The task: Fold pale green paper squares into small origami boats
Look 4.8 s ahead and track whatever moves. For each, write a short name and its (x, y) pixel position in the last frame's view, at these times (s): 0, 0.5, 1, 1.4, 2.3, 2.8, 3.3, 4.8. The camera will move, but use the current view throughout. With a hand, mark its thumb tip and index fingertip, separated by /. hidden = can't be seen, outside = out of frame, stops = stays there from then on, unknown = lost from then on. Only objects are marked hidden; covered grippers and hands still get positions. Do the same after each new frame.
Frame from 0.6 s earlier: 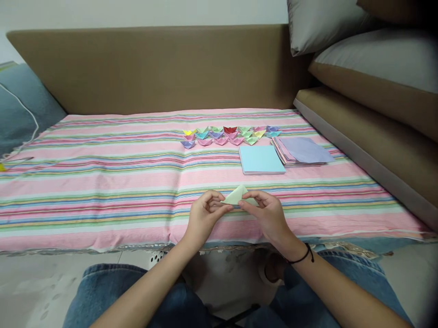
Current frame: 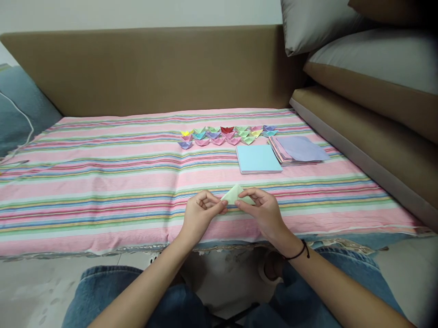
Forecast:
pale green folded paper: (233, 194) (236, 197) (235, 198) (237, 198) (231, 200) (231, 197) (223, 197) (232, 201)
left hand: (229, 202)/(219, 203) (231, 206)/(215, 192) (231, 206)/(216, 190) (228, 206)/(225, 192) (230, 203)/(224, 199) (231, 205)/(228, 207) (228, 205)/(226, 209) (229, 202)/(220, 195)
right hand: (237, 202)/(242, 197) (237, 202)/(249, 195) (235, 204)/(249, 195) (238, 204)/(250, 192) (234, 206)/(243, 190) (237, 199)/(235, 202) (237, 202)/(235, 208) (237, 198)/(236, 202)

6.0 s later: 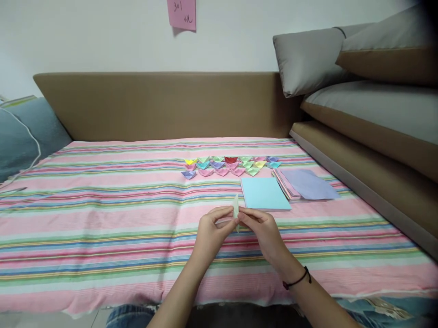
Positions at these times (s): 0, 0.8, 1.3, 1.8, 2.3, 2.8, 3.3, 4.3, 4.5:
pale green folded paper: (236, 210) (251, 214) (254, 226) (257, 231) (237, 209) (236, 210) (242, 208) (240, 221) (239, 222)
left hand: (240, 219)/(239, 209) (247, 228)/(249, 212) (243, 225)/(244, 218) (244, 230)/(246, 228) (230, 213)/(229, 216) (230, 216)/(229, 219) (236, 217)/(232, 210) (238, 223)/(231, 220) (238, 223)/(232, 220)
right hand: (239, 214)/(237, 208) (249, 220)/(246, 213) (246, 223)/(242, 217) (245, 230)/(247, 223) (257, 207)/(251, 203) (240, 222)/(242, 222) (246, 217)/(250, 219) (246, 223)/(251, 223) (246, 224)/(251, 225)

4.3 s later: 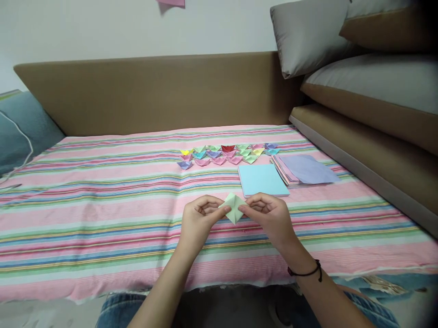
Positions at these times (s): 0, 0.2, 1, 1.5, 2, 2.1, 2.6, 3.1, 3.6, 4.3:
pale green folded paper: (233, 207) (233, 207) (234, 214) (235, 217) (238, 218) (238, 218) (232, 205) (237, 215) stops
left hand: (231, 208)/(225, 206) (232, 208)/(226, 206) (230, 206)/(224, 208) (234, 208)/(229, 204) (234, 211)/(230, 213) (234, 210)/(229, 211) (227, 205)/(222, 206) (237, 214)/(234, 208) (233, 211)/(235, 208) (236, 214)/(231, 201)
right hand: (240, 208)/(246, 208) (240, 210)/(246, 210) (238, 211)/(243, 203) (237, 210)/(238, 212) (242, 205)/(243, 211) (243, 203)/(242, 209) (239, 213)/(237, 199) (240, 210)/(242, 207) (241, 211)/(241, 208) (241, 214)/(240, 210)

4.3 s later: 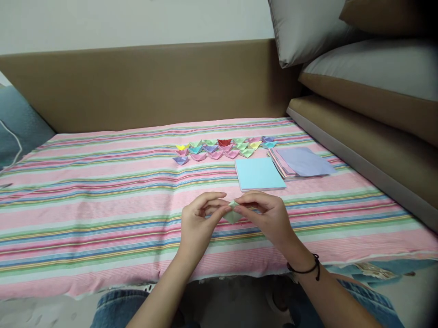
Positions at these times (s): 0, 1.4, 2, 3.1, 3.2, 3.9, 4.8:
pale green folded paper: (233, 212) (236, 216) (235, 218) (228, 206) (229, 207) (235, 209) (234, 200)
left hand: (231, 208)/(226, 196) (233, 207)/(234, 211) (235, 207)/(235, 210) (233, 206)/(223, 197) (234, 207)/(227, 199) (235, 210)/(235, 215) (227, 203)/(222, 203)
right hand: (235, 208)/(235, 204) (236, 203)/(236, 208) (236, 206)/(234, 207) (237, 201)/(233, 199) (237, 203)/(234, 205) (239, 209)/(236, 214) (236, 206)/(238, 193)

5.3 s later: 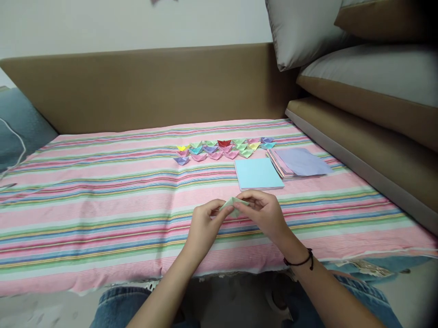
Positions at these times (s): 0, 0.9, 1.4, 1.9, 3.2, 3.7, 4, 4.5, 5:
pale green folded paper: (234, 206) (228, 208) (230, 206) (230, 207) (234, 214) (230, 206) (230, 207) (223, 199) (233, 206)
left hand: (234, 208)/(236, 212) (222, 199)/(221, 201) (233, 219)/(230, 200) (228, 209)/(228, 204) (233, 210)/(232, 204) (229, 211)/(222, 200) (227, 210)/(226, 204) (225, 203)/(220, 204) (228, 207)/(220, 204)
right hand: (235, 204)/(235, 203) (229, 211)/(234, 202) (237, 204)/(231, 199) (235, 210)/(230, 200) (236, 204)/(237, 207) (234, 207)/(235, 194) (238, 205)/(237, 203) (229, 211)/(234, 192) (238, 203)/(238, 202)

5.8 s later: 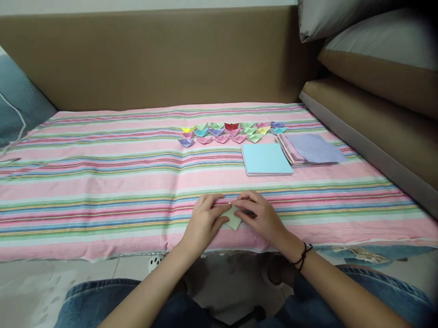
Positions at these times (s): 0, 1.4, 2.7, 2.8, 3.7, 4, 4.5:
left hand: (227, 216)/(234, 207) (223, 213)/(233, 203) (236, 223)/(237, 222) (236, 219)/(237, 222) (233, 214)/(235, 205) (232, 210)/(233, 201) (232, 208)/(232, 197)
right hand: (237, 210)/(231, 206) (242, 223)/(235, 223) (241, 220)/(238, 220) (243, 220)/(238, 219) (242, 214)/(241, 215) (241, 211)/(244, 213) (242, 209)/(242, 211)

